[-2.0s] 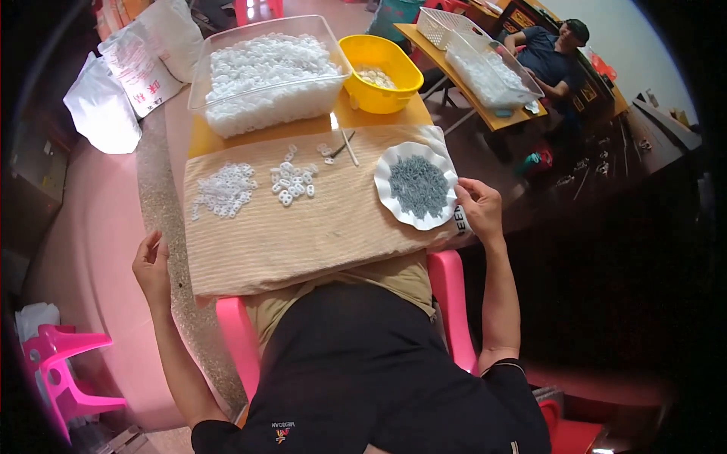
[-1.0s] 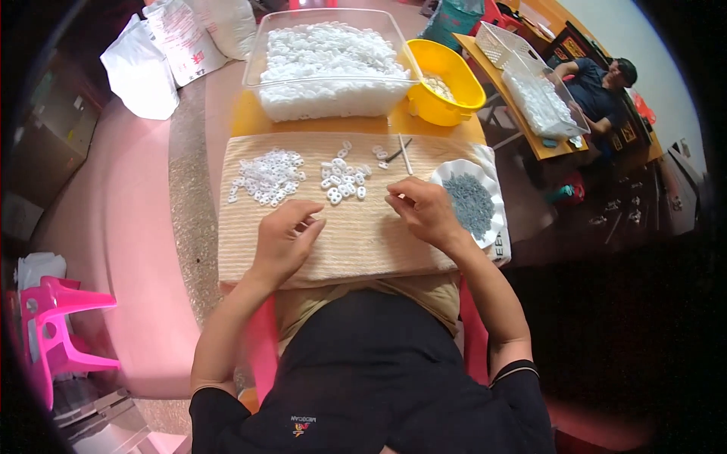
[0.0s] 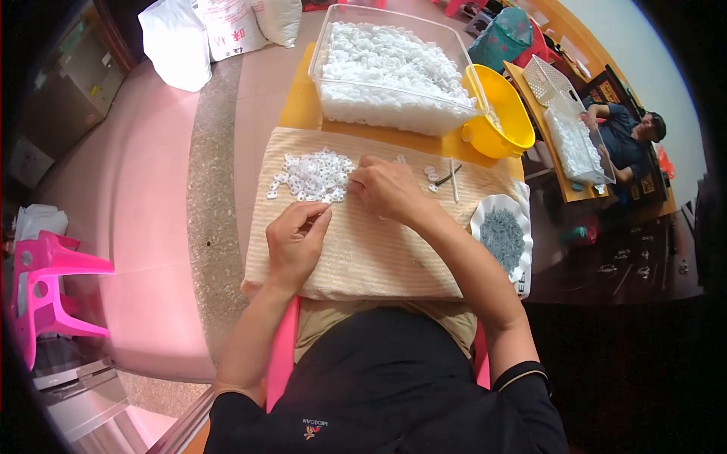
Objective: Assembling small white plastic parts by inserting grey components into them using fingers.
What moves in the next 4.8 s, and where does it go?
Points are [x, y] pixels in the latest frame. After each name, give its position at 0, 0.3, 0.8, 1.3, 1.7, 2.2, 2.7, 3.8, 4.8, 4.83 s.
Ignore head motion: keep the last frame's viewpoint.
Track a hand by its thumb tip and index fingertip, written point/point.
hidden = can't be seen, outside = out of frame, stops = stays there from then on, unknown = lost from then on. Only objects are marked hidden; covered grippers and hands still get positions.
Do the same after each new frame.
small white plastic two-hole insert: [351, 182] [353, 215] [398, 257] [418, 263] [420, 265] [416, 264] [420, 267] [445, 277] [440, 266] [439, 266]
left hand: [327, 214]/[325, 207] [346, 216]/[351, 207] [393, 258]/[389, 252] [417, 269]/[420, 257] [418, 269]/[418, 261] [416, 270]/[418, 262] [419, 271]/[420, 263] [444, 274]/[439, 273] [435, 268]/[439, 261] [434, 268]/[438, 260]
right hand: [358, 186]/[362, 187] [361, 220]/[360, 216] [400, 266]/[393, 254] [442, 266]/[442, 260] [495, 253]/[498, 248] [487, 247]/[489, 241] [492, 244]/[493, 245] [450, 283]/[455, 279] [447, 268]/[444, 267] [446, 268]/[444, 267]

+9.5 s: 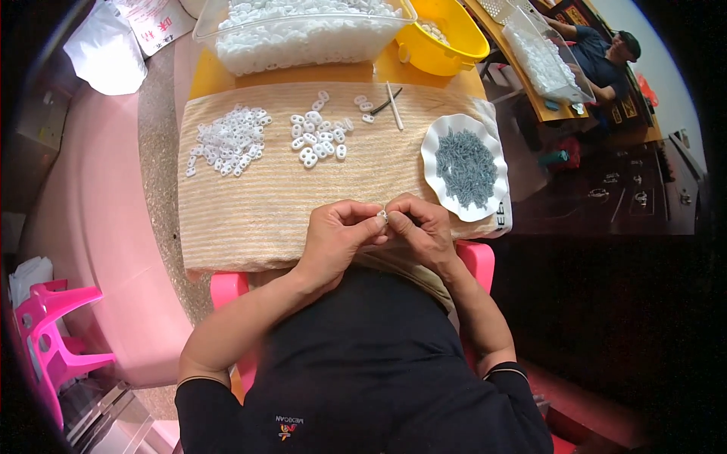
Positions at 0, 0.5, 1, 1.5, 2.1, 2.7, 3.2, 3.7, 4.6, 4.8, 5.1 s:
small white plastic two-hole insert: [382, 216] [382, 215] [381, 212] [368, 204] [324, 169] [329, 170] [336, 175] [340, 179] [346, 185] [350, 187] [352, 189]
small grey component: hidden hidden [390, 211] [377, 200] hidden hidden hidden hidden hidden hidden hidden
white oval plastic two-hole shell: [341, 151] [341, 151] [341, 151] [341, 151] [340, 153] [350, 173] [349, 187] [352, 195] [356, 195] [363, 186] hidden
left hand: [382, 218]/[382, 212] [382, 217]/[382, 212] [380, 214]/[381, 208] [364, 206]/[367, 198] [319, 177]/[318, 165] [324, 176]/[324, 166] [331, 181]/[331, 171] [334, 185]/[334, 175] [341, 190]/[341, 179] [345, 192]/[344, 181] [348, 193]/[348, 185]
right hand: [391, 215]/[388, 218] [392, 213]/[386, 219] [400, 207]/[387, 205] [379, 195]/[374, 189] [344, 159]/[351, 152] [354, 177]/[349, 167] [355, 193]/[344, 178] [360, 193]/[350, 183] [363, 199]/[351, 189] [370, 190]/[361, 176] [369, 188]/[361, 181]

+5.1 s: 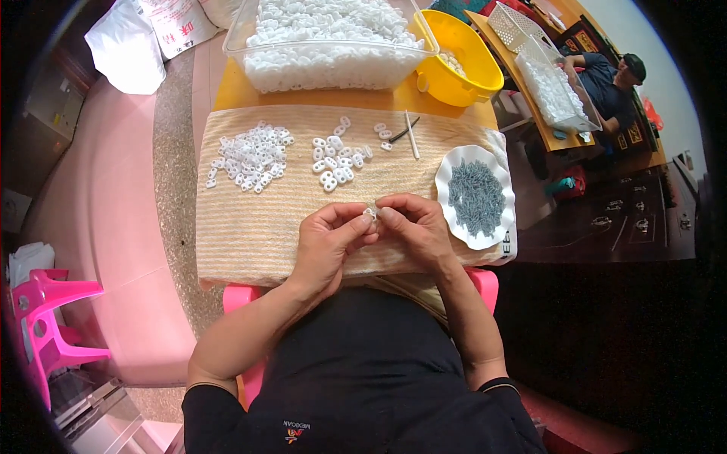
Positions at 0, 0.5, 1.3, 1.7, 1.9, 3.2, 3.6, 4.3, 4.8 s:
small white plastic two-hole insert: [369, 213] [371, 217] [374, 216] [375, 217] [374, 217] [377, 221] [377, 221] [379, 227] [382, 227]
left hand: [365, 218]/[365, 209] [369, 221]/[370, 213] [369, 220]/[371, 212] [370, 221]/[372, 212] [370, 220]/[371, 212] [376, 224]/[377, 215] [375, 225]/[376, 218] [375, 227]/[377, 222] [377, 228]/[379, 225]
right hand: [385, 214]/[378, 206] [381, 216]/[377, 214] [391, 221]/[385, 205] [391, 222]/[384, 205] [392, 222]/[384, 205] [389, 227]/[381, 209] [389, 229]/[380, 210] [390, 233]/[380, 214] [392, 235]/[381, 218]

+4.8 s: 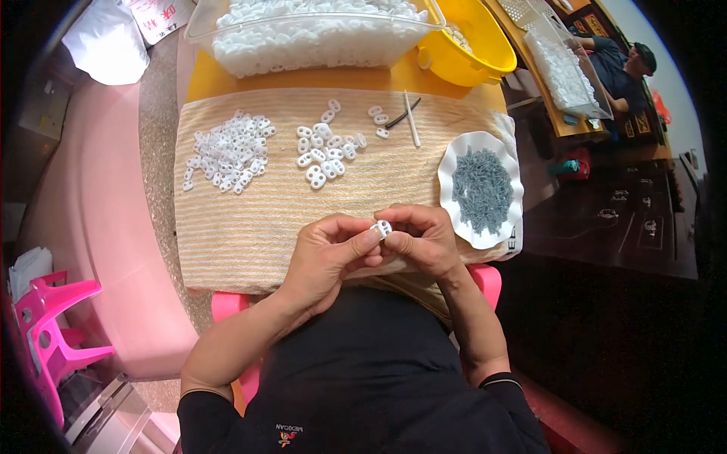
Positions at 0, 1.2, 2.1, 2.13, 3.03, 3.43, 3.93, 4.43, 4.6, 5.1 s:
small white plastic two-hole insert: [377, 229] [382, 241] [518, 72] [519, 65] hidden hidden hidden hidden hidden hidden
white oval plastic two-hole shell: [384, 228] [386, 241] [518, 72] [519, 65] hidden hidden hidden hidden hidden hidden
small white plastic two-hole insert: [382, 133] [382, 133] [382, 133] [382, 133] [380, 134] [380, 137] [382, 184] [384, 244] [384, 240] [387, 248]
left hand: [371, 232]/[374, 227] [373, 241]/[368, 244] [380, 236]/[381, 237] [380, 236]/[382, 237] [380, 237]/[378, 239] [377, 232]/[377, 233] [361, 220]/[375, 218] [376, 238]/[377, 236] [380, 244]/[380, 233] [385, 253]/[384, 237]
right hand: [388, 239]/[376, 218] [383, 253]/[371, 230] [520, 79]/[522, 66] [522, 68]/[526, 55] [392, 141]/[392, 132] [389, 136]/[395, 137] [382, 223]/[383, 215] [391, 236]/[385, 224] [391, 234]/[387, 221] [450, 212]/[454, 205]

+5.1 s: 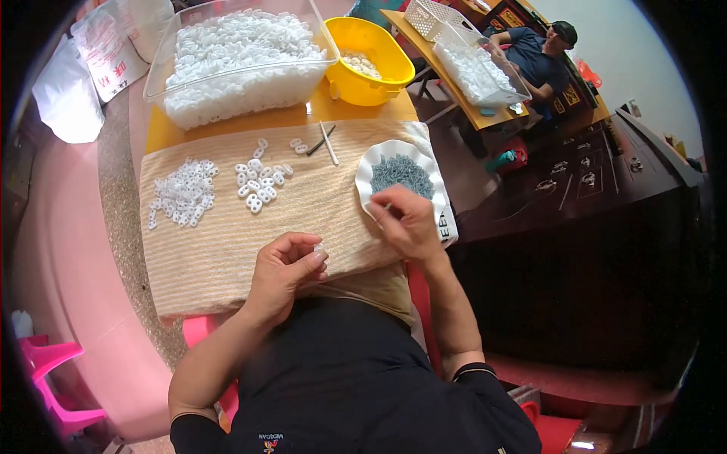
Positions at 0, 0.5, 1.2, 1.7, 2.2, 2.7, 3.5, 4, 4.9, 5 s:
right hand: [371, 210]/[374, 203] [385, 196]/[387, 190] [383, 196]/[386, 192] [386, 196]/[390, 196] [384, 192]/[387, 189] [388, 193]/[390, 190] [393, 191]/[396, 191] [394, 198]/[397, 199] [386, 210]/[389, 203] [387, 206]/[389, 203]

